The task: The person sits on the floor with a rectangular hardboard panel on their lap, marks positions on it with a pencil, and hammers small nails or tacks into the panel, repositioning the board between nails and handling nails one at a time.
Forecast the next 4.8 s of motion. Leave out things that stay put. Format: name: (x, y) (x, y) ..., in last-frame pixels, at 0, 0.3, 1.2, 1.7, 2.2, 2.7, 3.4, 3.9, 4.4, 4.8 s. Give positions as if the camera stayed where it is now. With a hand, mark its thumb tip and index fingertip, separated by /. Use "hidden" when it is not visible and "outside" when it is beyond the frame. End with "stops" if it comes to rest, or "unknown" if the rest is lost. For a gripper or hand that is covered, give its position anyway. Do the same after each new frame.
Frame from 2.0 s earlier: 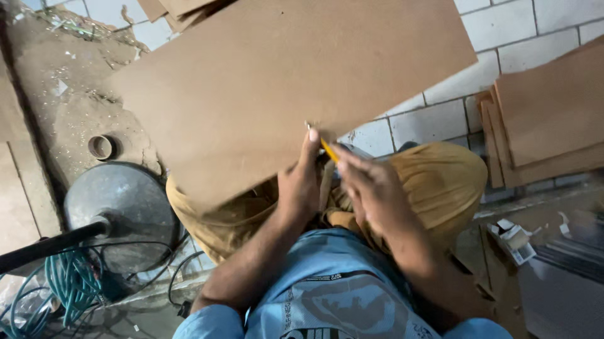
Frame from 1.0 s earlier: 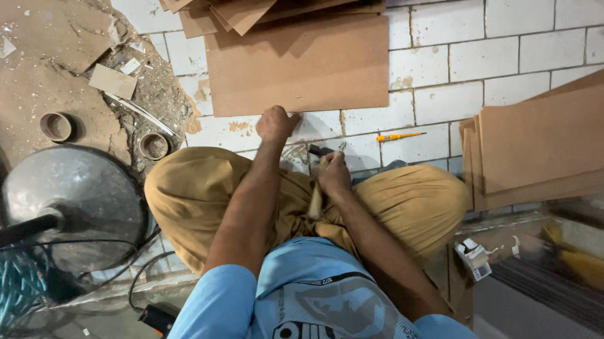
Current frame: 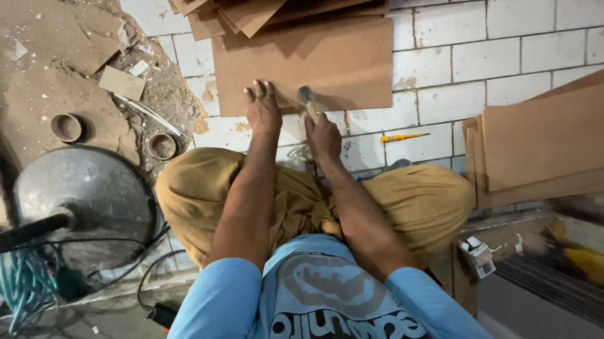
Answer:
brown hardboard panel: (303, 66) (305, 67) (350, 88) (333, 143) outside outside outside outside outside hidden
brown hardboard panel: (545, 139) (545, 139) (545, 139) (545, 139) (545, 139) (545, 139) (550, 151) (520, 168) (361, 184) (342, 201)
wooden-handled claw hammer: (311, 108) (310, 108) (323, 169) (323, 169) (323, 169) (323, 169) (323, 169) (323, 169) hidden hidden
left hand: (278, 98)/(268, 65) (278, 98)/(269, 61) (297, 113)/(296, 120) (215, 137)/(158, 120) (220, 108)/(208, 84) (218, 115)/(211, 98) (211, 119)/(207, 105) (266, 130)/(267, 116) (235, 130)/(232, 106) (172, 161)/(170, 148)
right hand: (299, 101)/(312, 112) (296, 102)/(312, 110) (357, 124)/(384, 120) (361, 130)/(362, 119) outside (474, 138)/(495, 143) (460, 169)/(465, 173) (447, 197)/(453, 177) (431, 247)/(431, 248) (401, 291)/(407, 299)

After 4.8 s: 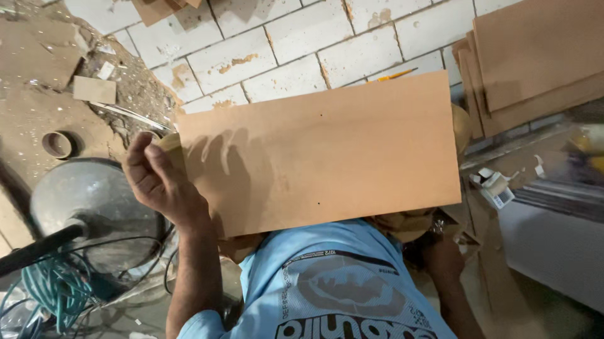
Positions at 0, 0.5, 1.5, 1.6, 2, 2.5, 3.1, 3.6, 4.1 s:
small metal fastener: hidden hidden (393, 209) (376, 187) (408, 205) (371, 190) (288, 90) (299, 91) (310, 104)
left hand: (148, 150)/(145, 138) (95, 181)/(112, 163) (378, 210)/(386, 203) (367, 190)/(371, 184) (399, 207)/(402, 201) (366, 188)/(366, 184) (287, 98)/(282, 92) (296, 99)/(292, 94) (308, 114)/(307, 103)
right hand: (423, 238)/(431, 246) (407, 248)/(418, 252) (415, 215)/(422, 199) (447, 203)/(456, 191) (406, 215)/(411, 210) (404, 251)/(417, 253) (432, 215)/(436, 211) (438, 220)/(445, 216) (439, 218)/(444, 218)

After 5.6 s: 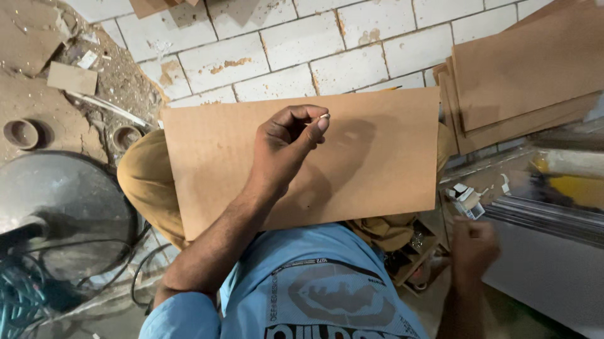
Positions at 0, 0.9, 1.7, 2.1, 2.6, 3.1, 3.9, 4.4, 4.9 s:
brown hardboard panel: (304, 160) (304, 160) (304, 160) (342, 82) (327, 74) (305, 89) (285, 100) (367, 54) (226, 61)
small metal fastener: (325, 116) (359, 142) (371, 132) (381, 153) (334, 151) (328, 156) (350, 106) (366, 67) (265, 88)
left hand: (323, 125)/(325, 115) (350, 153)/(351, 140) (339, 124)/(335, 89) (298, 23)/(288, 34) (311, 157)/(307, 142) (317, 177)/(312, 162) (320, 161)/(324, 135) (345, 124)/(348, 110) (257, 101)/(240, 81)
right hand: (461, 219)/(464, 229) (361, 152)/(369, 144) (378, 136)/(379, 128) (390, 158)/(393, 148) (339, 153)/(343, 145) (333, 157)/(338, 154) (324, 159)/(338, 136) (362, 90)/(357, 92) (313, 82)/(319, 65)

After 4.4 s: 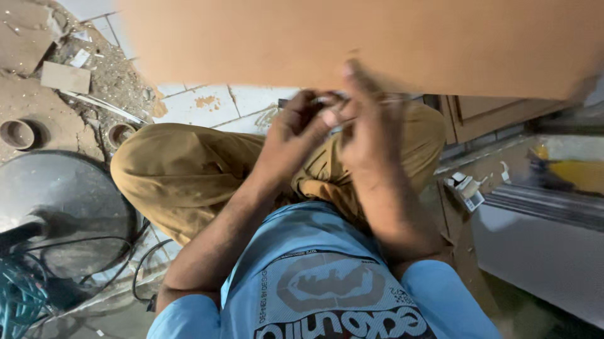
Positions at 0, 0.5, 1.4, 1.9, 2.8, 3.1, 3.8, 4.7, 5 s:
brown hardboard panel: (354, 38) (215, 52) (306, 40) (289, 42) (281, 53) (241, 58) (262, 41) (250, 40) (250, 38)
wooden-handled claw hammer: (285, 104) (285, 104) (285, 104) (285, 104) (285, 104) (285, 104) (285, 104) (274, 65) (264, 65)
thin yellow screwdriver: hidden (378, 79) (357, 110) (341, 135) (332, 141) (323, 133) (361, 33) (360, 70) (360, 70)
small metal fastener: (354, 52) (254, 78) (296, 96) (307, 106) (309, 115) (301, 111) hidden hidden hidden
left hand: (334, 111)/(339, 98) (246, 91)/(230, 73) (291, 115)/(289, 105) (300, 119)/(297, 107) (309, 127)/(304, 118) (297, 125)/(294, 120) (276, 64)/(281, 68) (258, 82)/(228, 54) (259, 83)/(231, 54)
right hand: (350, 75)/(345, 79) (306, 74)/(311, 56) (394, 82)/(417, 62) (354, 157)/(352, 133) (348, 163)/(336, 142) (336, 154)/(332, 130) (366, 57)/(360, 61) (278, 78)/(294, 66) (264, 73)/(284, 82)

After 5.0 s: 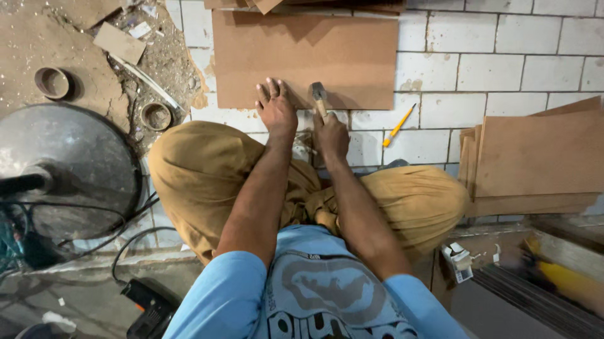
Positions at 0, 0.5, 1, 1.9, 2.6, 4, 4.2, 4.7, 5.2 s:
brown hardboard panel: (304, 61) (305, 64) (304, 63) (329, 69) (365, 23) outside outside outside hidden
brown hardboard panel: (543, 153) (543, 153) (543, 153) (543, 153) (543, 153) (547, 173) (566, 168) (588, 172) (352, 162)
wooden-handled claw hammer: (321, 104) (331, 106) (324, 106) (325, 161) (324, 158) (324, 158) (324, 158) (324, 158) hidden
left hand: (297, 103)/(280, 69) (291, 93)/(278, 60) (294, 99)/(280, 67) (283, 84)/(269, 97) (174, 70)/(124, 56) (204, 74)/(201, 69) (206, 76)/(203, 72) (266, 128)/(268, 127) (295, 218)/(300, 208)
right hand: (309, 100)/(323, 113) (318, 89)/(326, 108) (311, 93)/(322, 113) (331, 132)/(352, 117) (399, 101)/(400, 101) (450, 179)/(462, 178) (466, 184)/(476, 180) outside (423, 239)/(421, 231)

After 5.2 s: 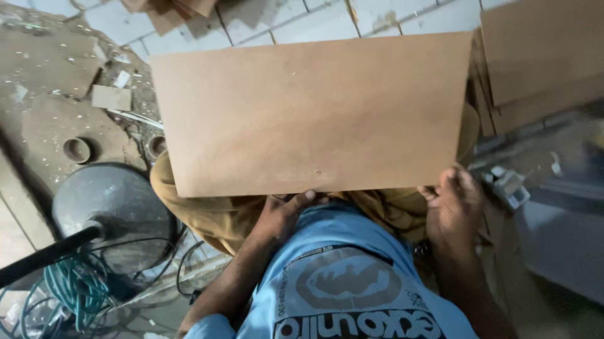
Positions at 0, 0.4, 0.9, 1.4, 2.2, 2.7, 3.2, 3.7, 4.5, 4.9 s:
brown hardboard panel: (316, 115) (307, 130) (313, 147) (317, 153) stops
small metal fastener: hidden hidden hidden hidden hidden hidden hidden (393, 207) (354, 165) (356, 162)
left hand: (310, 194)/(314, 184) (306, 201)/(308, 187) (311, 213)/(312, 201) (295, 230)/(292, 201) (272, 258)/(287, 228) (305, 190)/(308, 171) (291, 181)/(294, 164) (367, 219)/(373, 199) (348, 173)/(345, 165) (351, 170)/(347, 163)
right hand: (450, 172)/(447, 165) (447, 227)/(458, 231) (447, 221)/(453, 229) (445, 215)/(449, 210) (419, 245)/(427, 237) (418, 244)/(420, 247) (418, 253)/(423, 248) (405, 214)/(404, 204) (367, 177)/(367, 170) (363, 172)/(366, 164)

